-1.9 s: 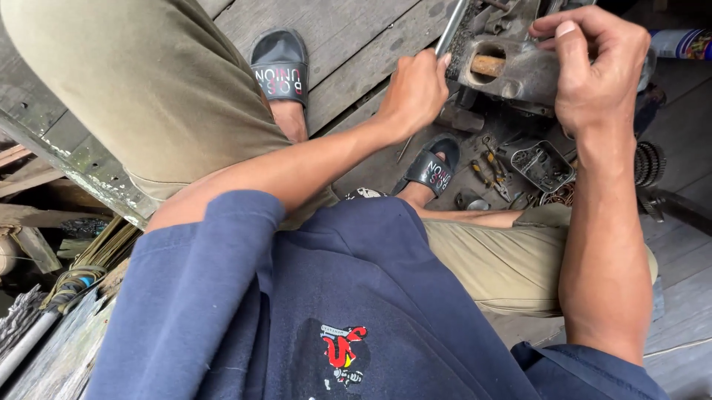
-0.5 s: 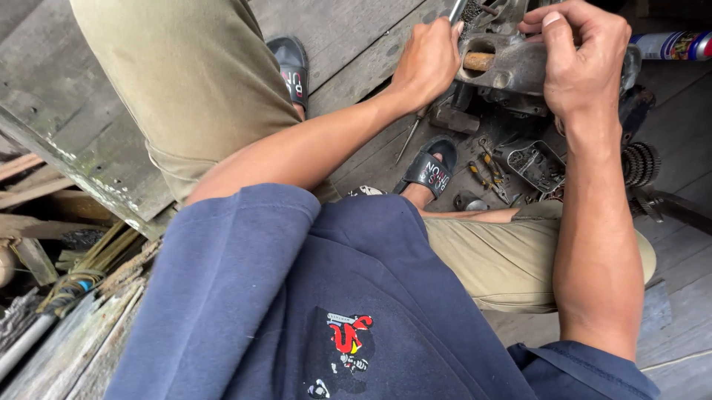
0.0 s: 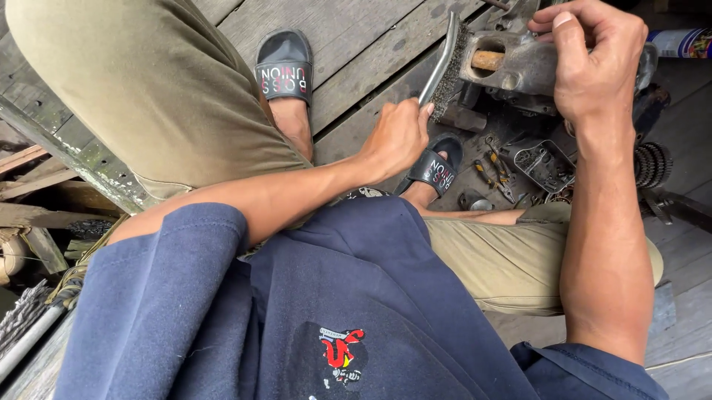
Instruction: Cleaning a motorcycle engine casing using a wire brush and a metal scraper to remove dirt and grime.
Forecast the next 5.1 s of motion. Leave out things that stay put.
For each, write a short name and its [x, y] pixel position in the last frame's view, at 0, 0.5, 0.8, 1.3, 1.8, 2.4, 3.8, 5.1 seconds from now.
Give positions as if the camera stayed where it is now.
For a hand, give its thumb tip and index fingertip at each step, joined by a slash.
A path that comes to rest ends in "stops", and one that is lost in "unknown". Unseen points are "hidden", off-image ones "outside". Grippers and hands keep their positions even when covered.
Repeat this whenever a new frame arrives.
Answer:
wire brush with metal handle: [441, 76] [463, 15] [447, 40] [454, 13] [442, 20] [445, 50] [434, 88] [448, 90]
grey metal engine casing: [532, 58] [531, 60] [535, 60] [538, 62] [536, 60] [541, 65] stops
left hand: [428, 107]/[417, 129] [450, 45]/[439, 61] [433, 73]/[428, 93] [442, 46]/[436, 60] [435, 54]/[431, 76] [436, 81]/[429, 102] [424, 119]/[417, 132] [439, 124]/[434, 142]

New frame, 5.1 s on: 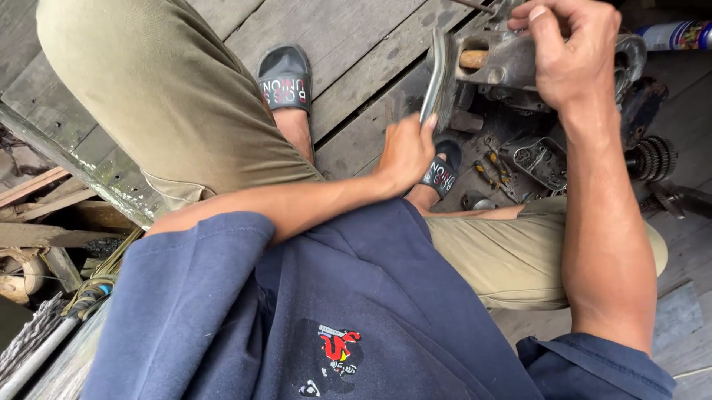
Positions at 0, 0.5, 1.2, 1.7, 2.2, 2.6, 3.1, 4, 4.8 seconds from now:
wire brush with metal handle: [436, 89] [432, 81] [438, 98] [436, 100] [435, 94] [440, 80] [444, 41] [440, 34] [432, 78]
left hand: [429, 122]/[426, 140] [428, 116]/[423, 135] [429, 130]/[426, 146] [429, 131]/[429, 145] [430, 129]/[430, 141] [430, 113]/[426, 132] [427, 73]/[413, 92] [429, 76]/[423, 96] [420, 108]/[411, 115]

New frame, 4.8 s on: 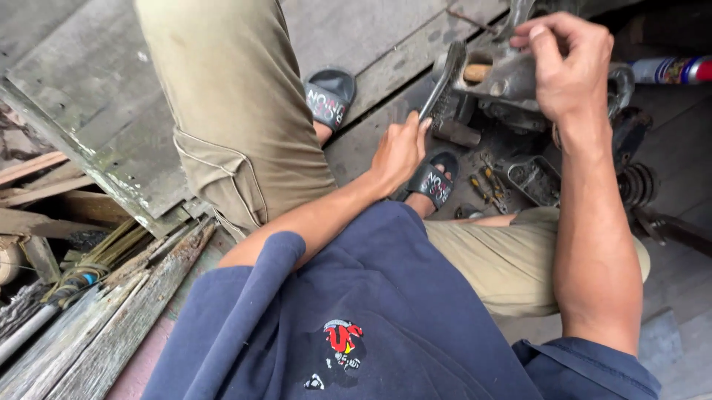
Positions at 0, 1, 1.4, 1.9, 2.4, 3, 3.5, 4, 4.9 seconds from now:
wire brush with metal handle: [439, 91] [433, 110] [439, 102] [450, 67] [428, 104] [414, 125] [423, 86] [429, 53] [468, 38]
grey metal engine casing: [524, 72] [528, 78] [529, 78] [525, 80] [529, 79] [521, 80] [519, 77] [512, 75] [501, 60]
left hand: [427, 119]/[418, 125] [416, 139]/[408, 150] [431, 127]/[427, 138] [434, 110]/[430, 119] [424, 128]/[420, 143] [417, 146]/[414, 160] [419, 111]/[419, 127] [422, 95]/[421, 108] [443, 66]/[431, 77]
right hand: [539, 33]/[519, 29] [544, 34]/[524, 31] [546, 33]/[526, 29] [544, 38]/[524, 34] [547, 37]/[526, 32] [539, 37]/[521, 34] [537, 39]/[518, 34] [533, 39]/[512, 39] [523, 42]/[507, 40]

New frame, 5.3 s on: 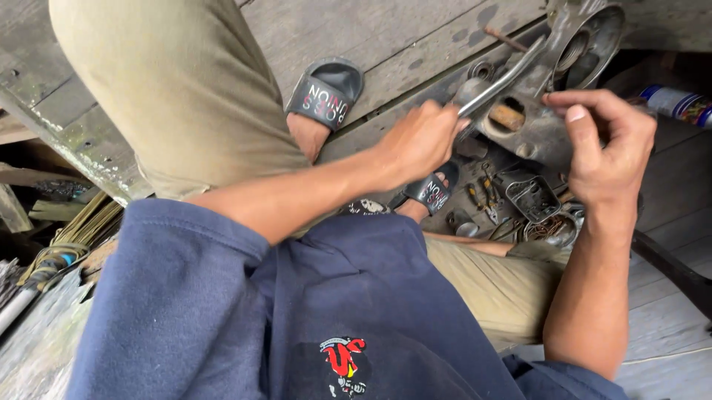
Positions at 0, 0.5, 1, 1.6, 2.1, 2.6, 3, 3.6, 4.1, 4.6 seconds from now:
wire brush with metal handle: [493, 90] [541, 57] [496, 81] [432, 124] [474, 73] [465, 64] [459, 76] [457, 69] [472, 78] [471, 82]
grey metal engine casing: [547, 109] [552, 112] [549, 117] [547, 126] [551, 132] [551, 123] [553, 124] [553, 129] [559, 125] [554, 133]
left hand: [464, 118]/[447, 129] [486, 81]/[480, 80] [458, 108]/[444, 110] [403, 155]/[396, 152] [441, 107]/[428, 113] [439, 99]/[427, 112] [438, 113]/[431, 130] [440, 108]/[433, 124] [449, 114]/[436, 127] [453, 118]/[442, 136]
right hand: [576, 110]/[558, 94] [581, 115]/[563, 97] [578, 110]/[559, 95] [578, 115]/[560, 100] [582, 118]/[563, 101] [586, 112]/[566, 96] [589, 108]/[568, 98] [589, 111]/[567, 100] [593, 111]/[571, 100] [587, 116]/[565, 103]

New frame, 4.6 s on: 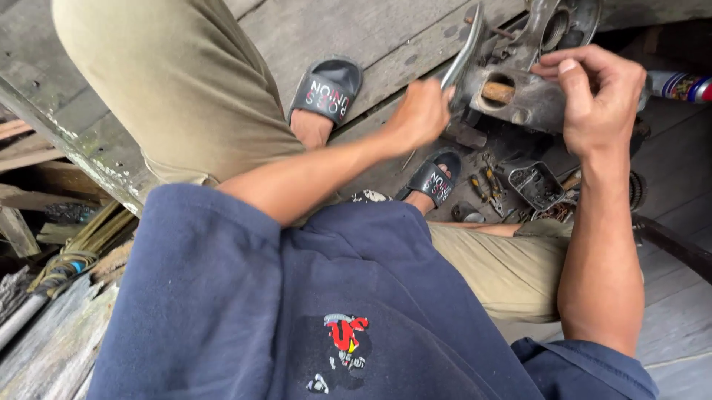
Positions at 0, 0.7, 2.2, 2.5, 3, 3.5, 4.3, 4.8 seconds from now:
wire brush with metal handle: [462, 62] [459, 73] [470, 67] [474, 51] [457, 74] [458, 88] [459, 75] [463, 91]
grey metal engine casing: [542, 89] [547, 87] [547, 94] [548, 91] [548, 92] [551, 93] [554, 90] [560, 96]
left hand: [448, 97]/[439, 117] [443, 106]/[431, 125] [452, 97]/[438, 115] [453, 90]/[444, 109] [445, 102]/[437, 121] [449, 116]/[445, 129] [447, 111]/[441, 122] [448, 125]/[441, 132]

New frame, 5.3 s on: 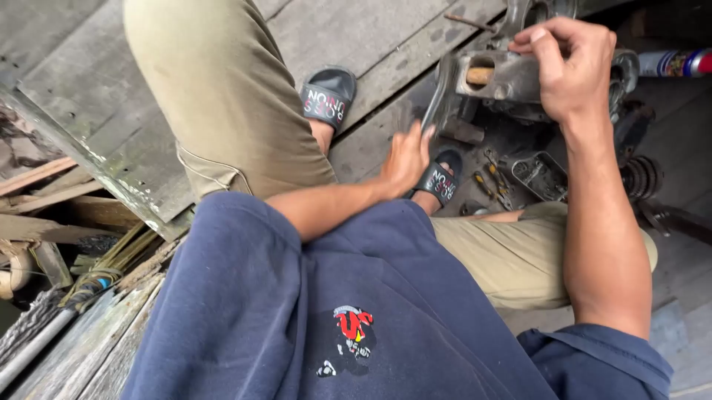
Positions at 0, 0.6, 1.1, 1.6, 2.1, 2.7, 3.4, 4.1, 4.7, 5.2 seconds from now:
wire brush with metal handle: [438, 102] [433, 97] [443, 106] [440, 77] [445, 78] [437, 106] [393, 91] [424, 82] [410, 68] [427, 60]
left hand: [431, 126]/[426, 131] [425, 128]/[422, 134] [432, 128]/[427, 131] [432, 115]/[426, 119] [435, 117]/[429, 121] [427, 136]/[420, 143] [398, 114]/[396, 125] [422, 113]/[419, 125] [416, 104]/[415, 112] [423, 103]/[417, 111]

